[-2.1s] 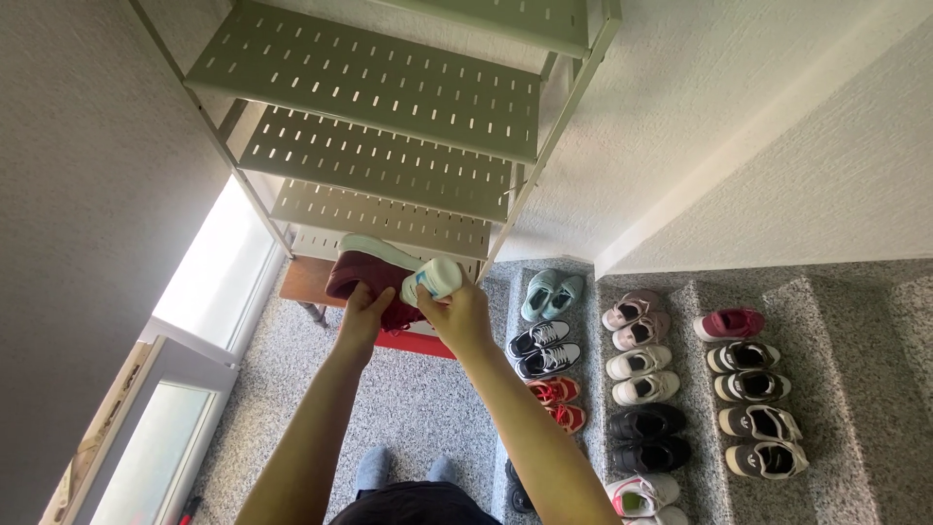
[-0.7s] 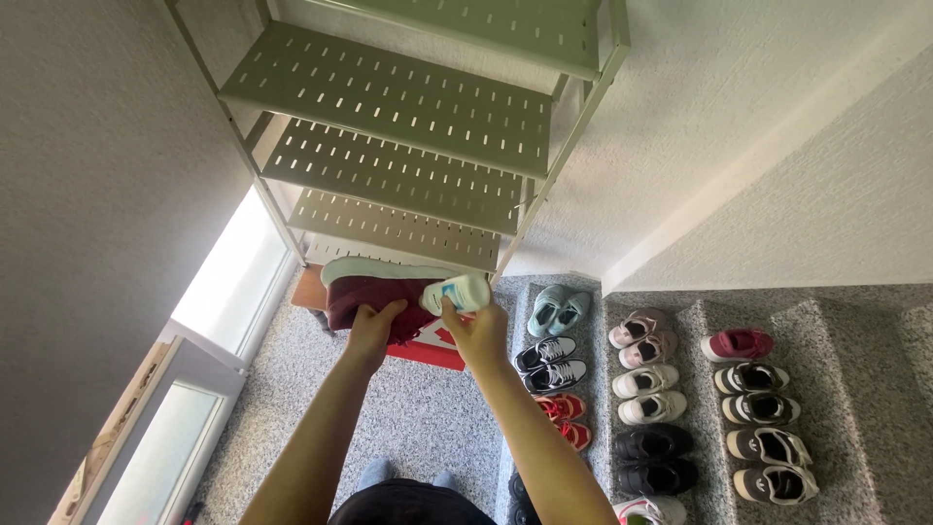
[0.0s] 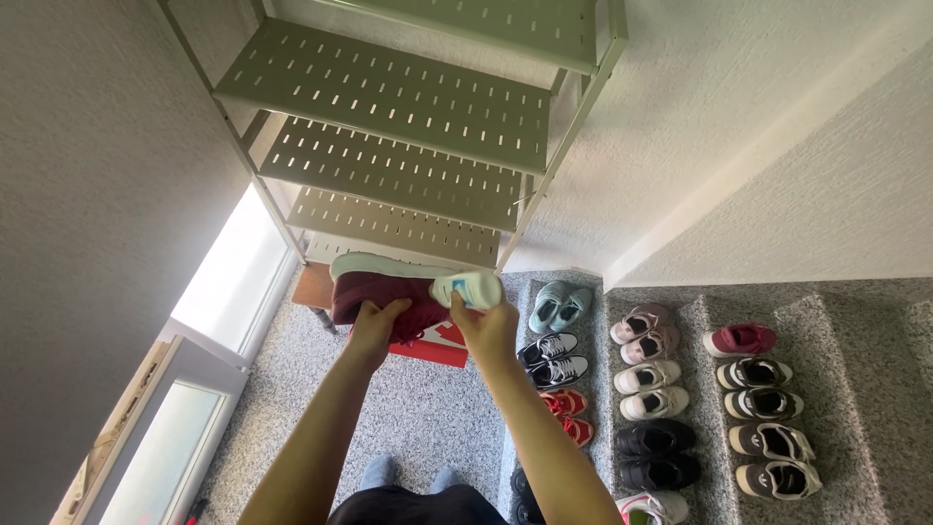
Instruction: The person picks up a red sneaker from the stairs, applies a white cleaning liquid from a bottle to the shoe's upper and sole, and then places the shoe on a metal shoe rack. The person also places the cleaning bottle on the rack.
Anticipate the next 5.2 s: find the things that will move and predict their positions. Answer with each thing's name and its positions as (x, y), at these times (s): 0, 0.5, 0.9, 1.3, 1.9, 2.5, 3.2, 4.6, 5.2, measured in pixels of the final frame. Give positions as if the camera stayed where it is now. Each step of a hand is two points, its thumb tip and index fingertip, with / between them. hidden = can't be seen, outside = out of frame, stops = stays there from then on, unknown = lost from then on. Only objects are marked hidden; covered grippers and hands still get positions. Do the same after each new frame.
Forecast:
burgundy sneaker with white sole: (394, 293) (396, 295) (397, 297) (405, 299) (414, 301) (412, 295) (403, 301) (411, 306) (412, 298)
white shoe cleaner bottle: (468, 290) (478, 293) (471, 297) (468, 286) (480, 286) (507, 295) (477, 290) (462, 281) (479, 288)
left hand: (417, 296)/(408, 311) (414, 299)/(406, 314) (418, 299)/(404, 315) (441, 315)/(432, 330) (449, 318)/(438, 338) (424, 305)/(413, 322) (426, 300)/(414, 314) (449, 326)/(439, 343) (447, 314)/(436, 334)
right hand: (448, 298)/(465, 286) (464, 302)/(483, 291) (457, 306)/(473, 292) (451, 294)/(465, 285) (462, 294)/(478, 286) (494, 301)/(509, 289) (466, 298)/(478, 289) (449, 287)/(464, 284) (465, 298)/(479, 292)

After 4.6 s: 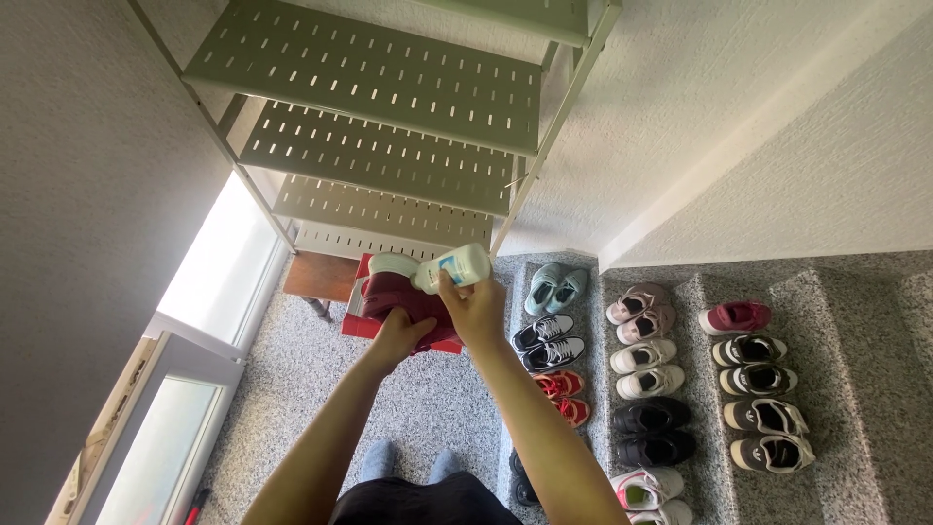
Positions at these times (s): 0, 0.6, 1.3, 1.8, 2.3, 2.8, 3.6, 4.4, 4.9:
burgundy sneaker with white sole: (402, 296) (402, 288) (406, 296) (405, 294) (406, 296) (407, 300) (412, 298) (423, 292) (422, 285)
white shoe cleaner bottle: (453, 268) (471, 275) (476, 280) (456, 295) (456, 293) (493, 286) (499, 273) (510, 258) (513, 247)
left hand: (443, 315)/(432, 332) (440, 303)/(429, 324) (434, 294)/(423, 310) (411, 274)/(412, 291) (404, 274)/(404, 291) (386, 277)/(388, 291) (371, 289)/(391, 284) (385, 284)/(405, 277) (382, 280)/(402, 271)
right hand: (439, 275)/(456, 272) (457, 285)/(471, 279) (463, 289)/(481, 279) (439, 309)/(458, 296) (438, 304)/(457, 293) (479, 292)/(493, 288) (520, 280)/(506, 283) (509, 276)/(522, 265) (494, 267)/(514, 248)

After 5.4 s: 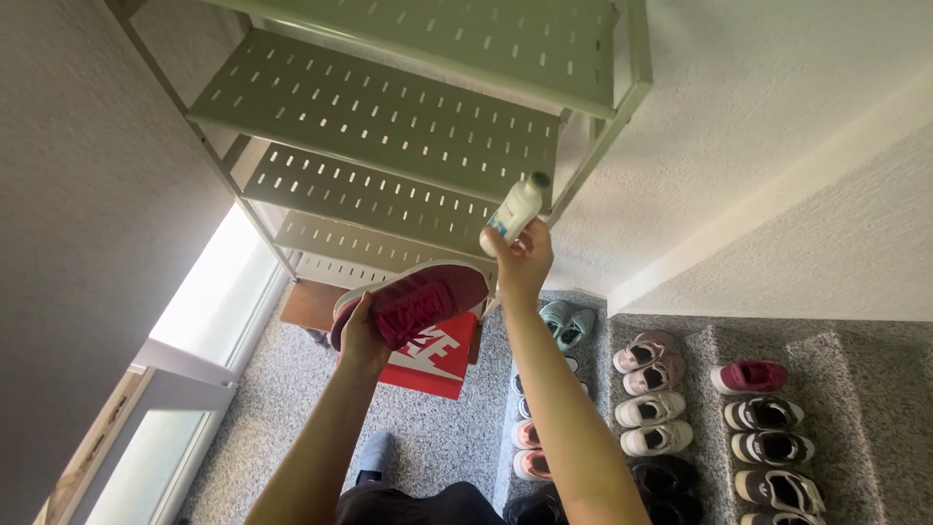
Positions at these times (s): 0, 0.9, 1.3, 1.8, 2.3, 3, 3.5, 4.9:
burgundy sneaker with white sole: (411, 305) (402, 281) (399, 277) (399, 274) (399, 280) (404, 314) (402, 324) (352, 299)
white shoe cleaner bottle: (515, 213) (533, 153) (523, 144) stops
left hand: (367, 295)/(389, 289) (358, 270)/(379, 268) (353, 263)/(375, 263) (352, 260)/(372, 261) (359, 290)/(353, 289) (379, 333)/(372, 335) (379, 354)/(381, 359) (282, 281)/(259, 248)
right hand: (481, 229)/(511, 218) (499, 173)/(549, 158) (489, 230)/(535, 224) (439, 275)/(454, 268) (463, 275)/(464, 272) (455, 296)/(449, 306) (457, 299)/(451, 308) (429, 340)/(419, 312)

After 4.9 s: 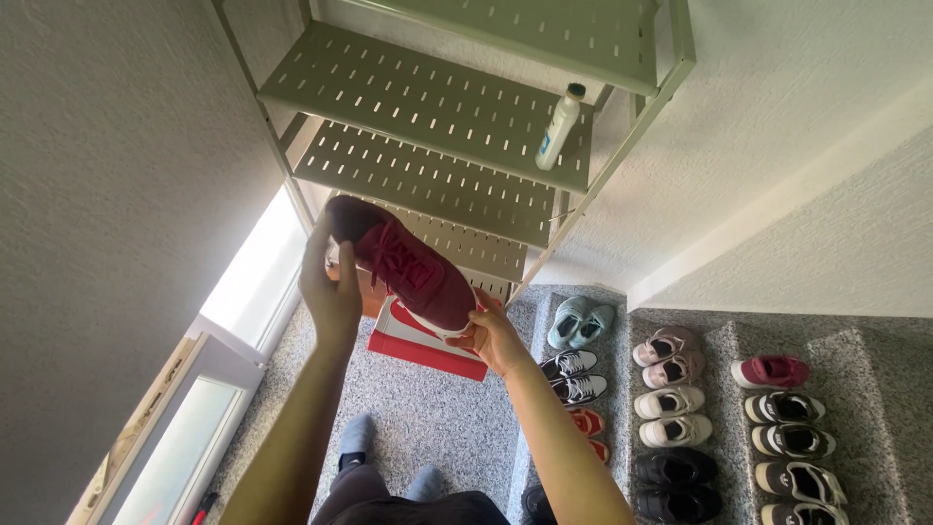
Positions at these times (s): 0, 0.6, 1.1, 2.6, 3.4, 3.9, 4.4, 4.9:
burgundy sneaker with white sole: (404, 267) (352, 181) (327, 105) outside outside outside outside outside
left hand: (346, 243)/(329, 211) (318, 210)/(260, 166) (271, 142)/(201, 85) outside outside outside outside outside
right hand: (470, 313)/(460, 286) (446, 239)/(431, 215) (472, 117)/(442, 124) outside outside outside outside outside

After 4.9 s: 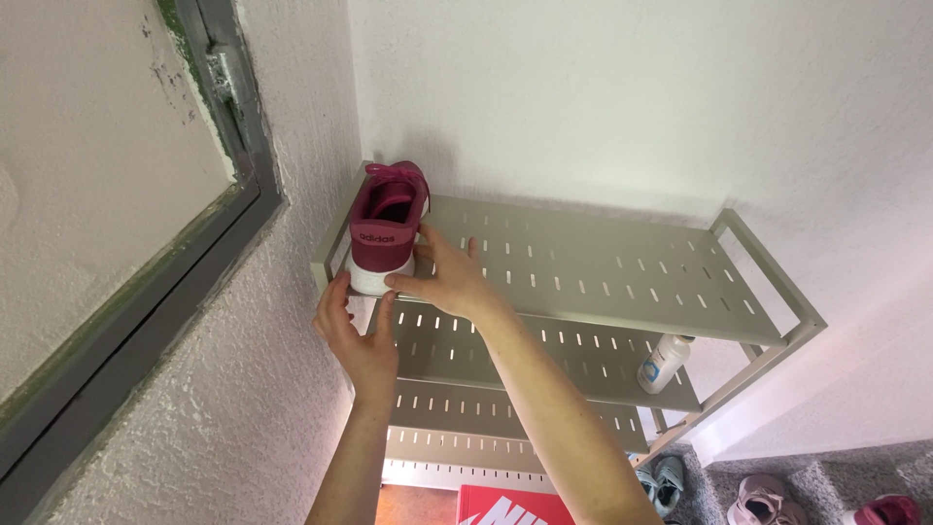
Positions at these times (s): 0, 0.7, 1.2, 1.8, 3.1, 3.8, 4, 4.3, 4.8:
left hand: (394, 293)/(350, 275) (394, 296)/(347, 278) (391, 295)/(348, 277) (368, 311)/(354, 284) (383, 335)/(369, 295) (418, 375)/(421, 365) (427, 383)/(429, 374) (444, 394)/(447, 386) (450, 419)/(453, 412)
right hand: (375, 286)/(406, 224) (372, 289)/(406, 229) (374, 286)/(404, 229) (373, 294)/(402, 238) (376, 291)/(397, 244) (449, 350)/(451, 304) (468, 368)/(466, 327) (485, 395)/(482, 362) (505, 436)/(502, 403)

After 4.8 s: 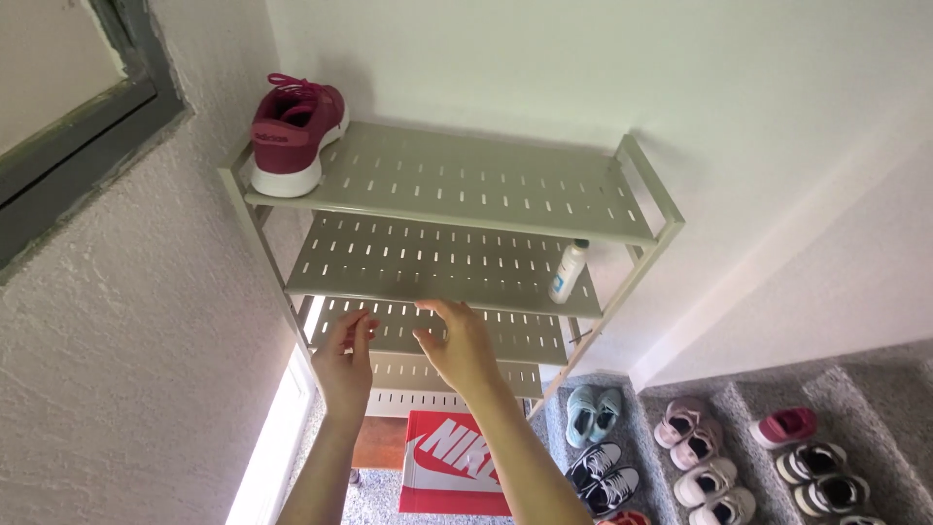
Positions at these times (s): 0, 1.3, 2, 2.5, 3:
left hand: (366, 319)/(369, 313) (599, 385)/(604, 381) (722, 425)/(727, 421) (765, 432)/(751, 410) (767, 441)/(760, 428)
right hand: (420, 335)/(417, 305) (629, 399)/(629, 378) (772, 445)/(770, 419) (821, 455)/(836, 434) (807, 460)/(816, 455)

